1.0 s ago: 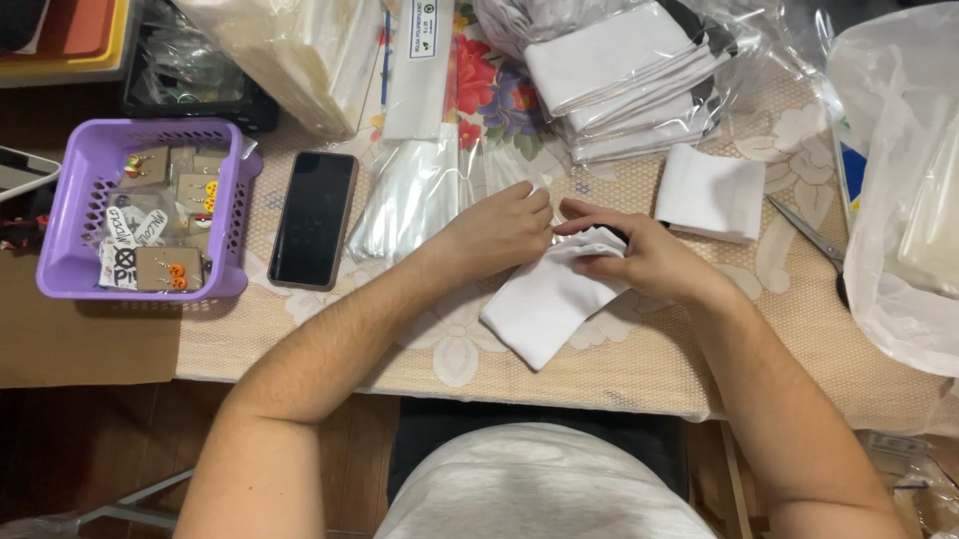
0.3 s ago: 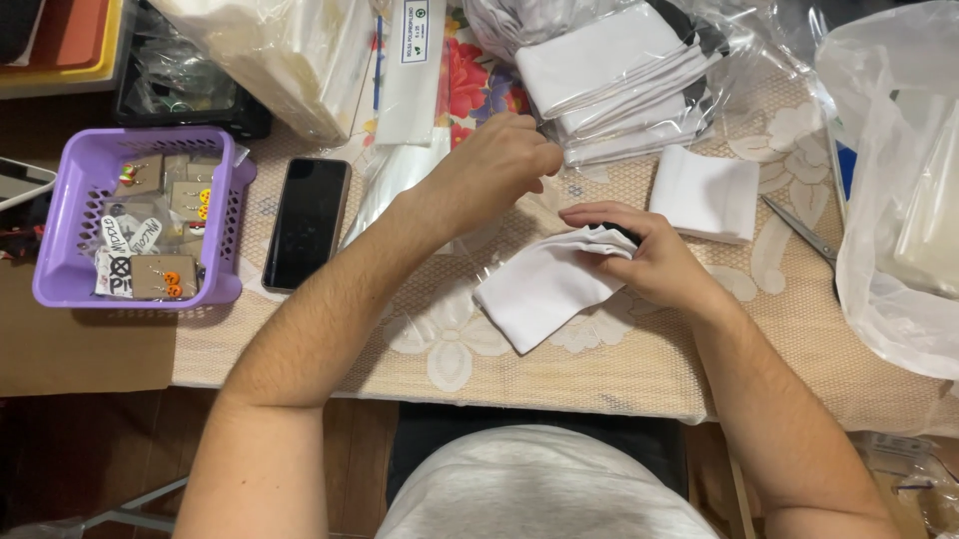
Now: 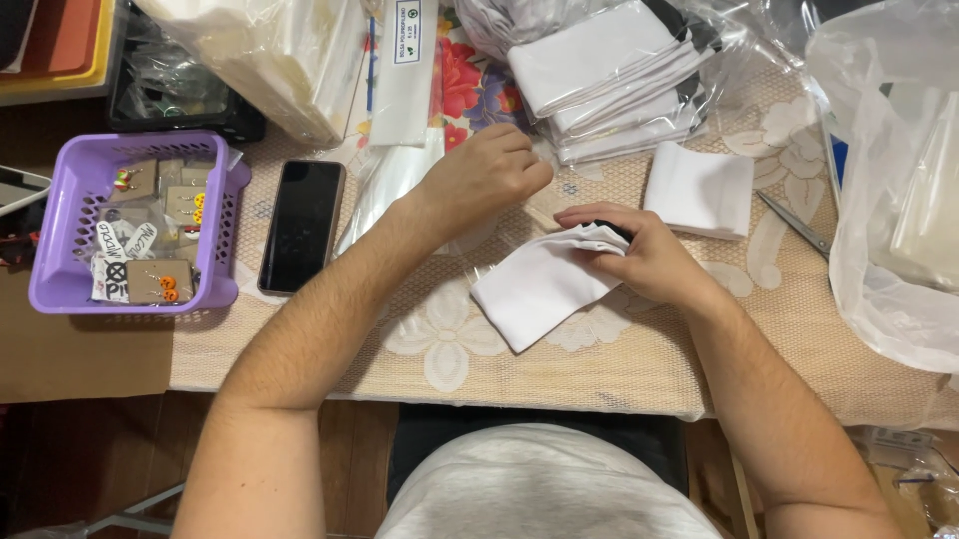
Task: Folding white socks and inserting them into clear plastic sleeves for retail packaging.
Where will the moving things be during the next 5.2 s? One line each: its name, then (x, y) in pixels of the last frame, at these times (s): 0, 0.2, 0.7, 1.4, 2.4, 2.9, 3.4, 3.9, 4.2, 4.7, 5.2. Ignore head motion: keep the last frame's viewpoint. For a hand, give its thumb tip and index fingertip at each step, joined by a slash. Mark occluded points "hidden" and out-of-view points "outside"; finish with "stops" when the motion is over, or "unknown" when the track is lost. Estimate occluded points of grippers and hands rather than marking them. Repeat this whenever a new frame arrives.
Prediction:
folded white socks with black toes: (545, 281) (545, 282) (545, 283) (603, 136) (616, 181) (607, 217) (598, 197) (538, 151) (531, 166) (573, 130) (494, 140)
clear plastic sleeve: (502, 232) (504, 233) (506, 230) (534, 242) (524, 255) (484, 267) (496, 230) (518, 149) (534, 173) (585, 151) (513, 167)
left hand: (537, 185)/(527, 182) (541, 190)/(513, 178) (500, 167)/(516, 163) (512, 194)/(514, 185) (526, 205)/(547, 164) (529, 197)/(559, 150) (522, 182)/(570, 146) (574, 219)/(625, 176) (616, 268)/(667, 226) (520, 156)/(372, 90) (476, 115)/(474, 99)
right hand: (572, 259)/(557, 223) (573, 260)/(561, 222) (575, 263)/(561, 226) (652, 176)/(677, 153) (650, 232)/(672, 215) (645, 254)/(641, 239) (647, 218)/(626, 216) (591, 233)/(584, 221) (575, 209)/(555, 181) (678, 155)/(597, 122) (562, 184)/(530, 171)

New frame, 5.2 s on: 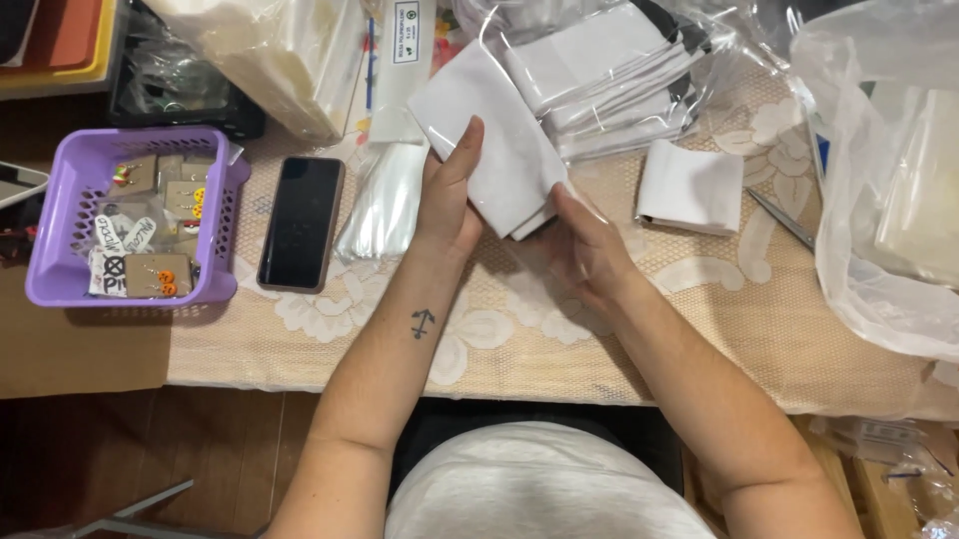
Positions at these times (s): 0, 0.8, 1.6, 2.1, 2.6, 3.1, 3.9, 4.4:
folded white socks with black toes: (491, 138) (493, 134) (450, 123) (461, 134) (443, 219) (480, 257) (522, 255) (509, 265)
clear plastic sleeve: (509, 165) (510, 162) (483, 144) (495, 149) (482, 230) (508, 269) (558, 231) (538, 268)
left hand: (474, 113)/(471, 99) (506, 137)/(475, 122) (462, 113)/(442, 113) (416, 123)/(426, 118) (391, 230)/(376, 178) (418, 247)/(403, 197) (448, 324)/(477, 257) (443, 247)/(440, 224)
right hand: (558, 181)/(526, 169) (526, 181)/(535, 168) (603, 160)/(562, 150) (594, 157)/(589, 144) (632, 242)/(632, 242) (638, 270)/(619, 267) (678, 121)/(644, 163) (677, 232)/(661, 236)

